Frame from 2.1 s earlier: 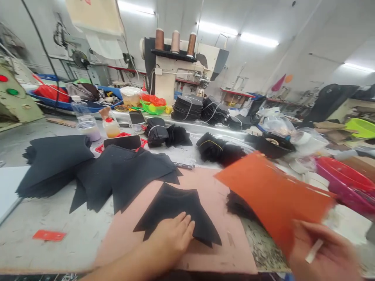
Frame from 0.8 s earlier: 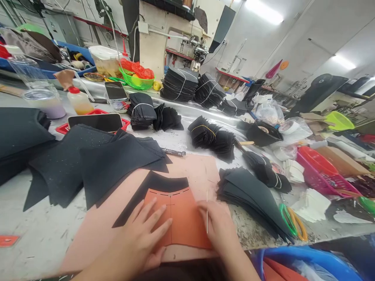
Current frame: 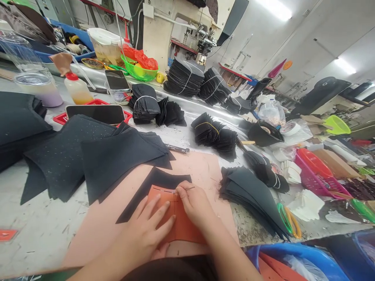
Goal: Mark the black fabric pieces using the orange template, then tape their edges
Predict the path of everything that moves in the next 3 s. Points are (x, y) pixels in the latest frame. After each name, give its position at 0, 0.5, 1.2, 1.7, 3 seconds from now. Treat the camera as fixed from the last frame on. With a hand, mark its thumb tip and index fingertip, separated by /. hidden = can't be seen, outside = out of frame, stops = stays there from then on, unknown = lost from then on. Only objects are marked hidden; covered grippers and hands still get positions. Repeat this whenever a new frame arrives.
orange template: (176, 217) (173, 217) (178, 207) (265, 189) (182, 209)
thin silver marking pen: (187, 189) (167, 187) (212, 215) (309, 220) (212, 207)
black fabric piece: hidden hidden hidden (258, 202) (258, 193)
black fabric piece: (155, 182) (155, 182) (155, 182) (177, 196) hidden
left hand: (169, 235)/(174, 218) (171, 238)/(175, 217) (164, 228)/(175, 210) (155, 230)/(161, 215) (160, 226)/(171, 206)
right hand: (179, 186)/(175, 198) (159, 184)/(154, 194) (204, 206)/(207, 210) (292, 201)/(290, 201) (206, 198)/(199, 193)

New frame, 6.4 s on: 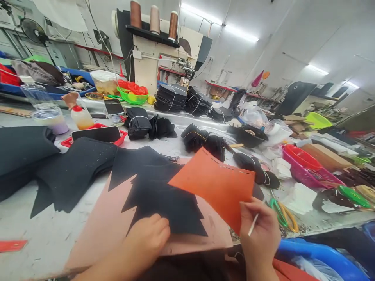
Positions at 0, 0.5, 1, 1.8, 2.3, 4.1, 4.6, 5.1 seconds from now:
orange template: (216, 187) (169, 223) (171, 221) (171, 220) (170, 224) (244, 182) (176, 219) (174, 219)
thin silver marking pen: (253, 225) (198, 219) (201, 223) (193, 203) (178, 199) (284, 216) (206, 217) (205, 217)
black fabric piece: (166, 207) hidden hidden hidden hidden (236, 194) (241, 191) (241, 191)
left hand: (165, 231)/(164, 240) (163, 249)/(165, 222) (164, 248)/(167, 220) stops
right hand: (240, 203)/(242, 205) (192, 216)/(188, 218) (195, 219)/(191, 221) (183, 198)/(177, 204) (170, 193)/(169, 205) (268, 199)/(267, 199) (197, 217)/(194, 216) (197, 215)/(193, 217)

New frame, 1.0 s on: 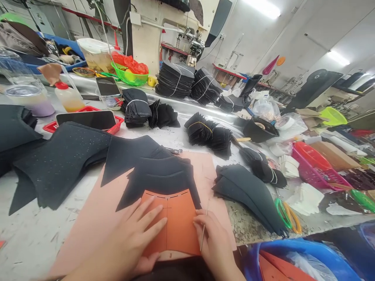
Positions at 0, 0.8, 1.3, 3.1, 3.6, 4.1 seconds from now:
orange template: (171, 222) (171, 222) (170, 225) (254, 183) (176, 220) (174, 219)
thin silver marking pen: (204, 226) (198, 206) (180, 199) (299, 225) (209, 218) (209, 220)
right hand: (198, 221)/(192, 223) (187, 200)/(178, 205) (171, 192)/(170, 206) (282, 205)/(279, 203) (199, 218)/(196, 217) (200, 217)/(196, 217)

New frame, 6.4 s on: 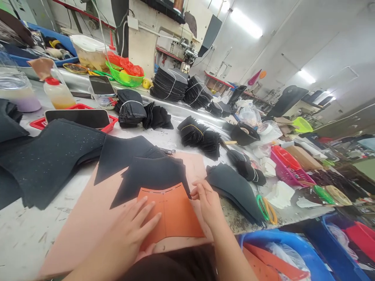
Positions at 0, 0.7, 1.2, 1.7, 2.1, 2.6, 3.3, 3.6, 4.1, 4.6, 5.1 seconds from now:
orange template: (169, 212) (248, 188) (214, 188) (165, 220) (162, 221) (161, 220) (162, 219) (160, 222) (159, 223) (158, 224) (160, 222)
thin silver marking pen: (196, 188) (277, 210) (250, 210) (203, 212) (194, 212) (192, 213) (192, 202) (169, 195) (169, 188) (165, 188) (172, 190)
black fabric piece: hidden (240, 200) (237, 194) (233, 189) stops
black fabric piece: (152, 175) (160, 176) (167, 216) hidden hidden hidden hidden hidden hidden hidden hidden
left hand: (148, 235)/(158, 216) (138, 188)/(149, 181) (155, 246)/(157, 240) unknown
right hand: (198, 184)/(191, 190) (265, 198)/(269, 202) (237, 202)/(239, 203) (196, 218)/(196, 220) (185, 218)/(183, 212) (185, 215)/(181, 217) (188, 204)/(179, 202) (163, 191)/(159, 200) (157, 187)/(156, 199) (156, 186)/(156, 199) (165, 186)/(163, 198)

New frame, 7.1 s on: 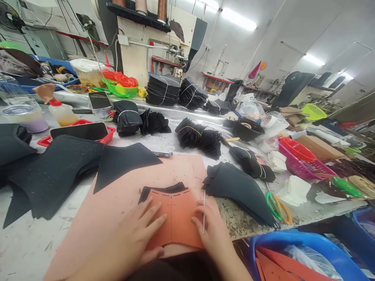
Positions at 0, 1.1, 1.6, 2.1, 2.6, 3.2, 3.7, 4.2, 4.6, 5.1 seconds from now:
orange template: (174, 219) (175, 216) (172, 218) (172, 219) (173, 220) (174, 214) (173, 210) (249, 182) (169, 215) (168, 215)
thin silver marking pen: (204, 212) (203, 209) (181, 191) (181, 187) (179, 187) (208, 208) (210, 212) (289, 206) (202, 220) (198, 217)
black fabric piece: (164, 190) (164, 190) (164, 190) (164, 190) (164, 190) (164, 190) (167, 200) (169, 211) hidden hidden
left hand: (158, 246)/(165, 217) (159, 234)/(165, 215) (164, 238)/(166, 217) (163, 239)/(166, 216) (163, 240)/(167, 216) (157, 233)/(166, 214) (158, 229)/(166, 205) (152, 235)/(163, 211) (151, 239)/(156, 206) (147, 234)/(158, 213)
right hand: (196, 217)/(193, 215) (199, 207)/(192, 205) (173, 188)/(170, 197) (171, 185)/(169, 197) (172, 187)/(170, 198) (200, 210)/(200, 215) (203, 212)/(207, 220) (275, 191)/(280, 195) (194, 213)/(192, 213) (192, 215)/(187, 218)

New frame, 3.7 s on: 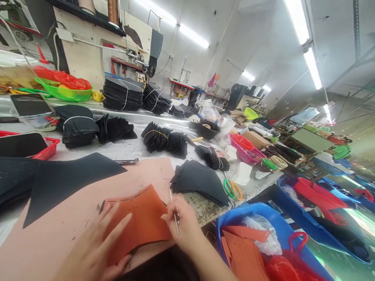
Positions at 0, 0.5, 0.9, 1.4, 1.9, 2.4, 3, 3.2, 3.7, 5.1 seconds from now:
orange template: (137, 221) (208, 177) (135, 229) (135, 229) (136, 227) (136, 230) (133, 237) (132, 236) (137, 228) (145, 220)
thin silver marking pen: (174, 212) (235, 189) (170, 223) (166, 221) (162, 203) (144, 199) (125, 198) (128, 198) (169, 212) (180, 192)
black fabric piece: (129, 215) (136, 224) hidden hidden hidden hidden hidden hidden hidden (200, 184)
left hand: (123, 248)/(129, 218) (115, 259)/(127, 226) (114, 263)/(120, 223) (110, 259)/(122, 231) (114, 255)/(126, 228) (113, 256)/(129, 227) (113, 256)/(130, 223) (113, 258)/(129, 226) (119, 264)/(129, 229) (83, 271)/(89, 220)
right hand: (167, 214)/(171, 220) (225, 180)/(230, 182) (163, 218)/(160, 219) (160, 221)/(156, 225) (154, 201)/(147, 203) (136, 198)/(133, 209) (118, 198)/(115, 207) (121, 197)/(117, 209) (162, 210)/(165, 217) (179, 206)/(185, 210)

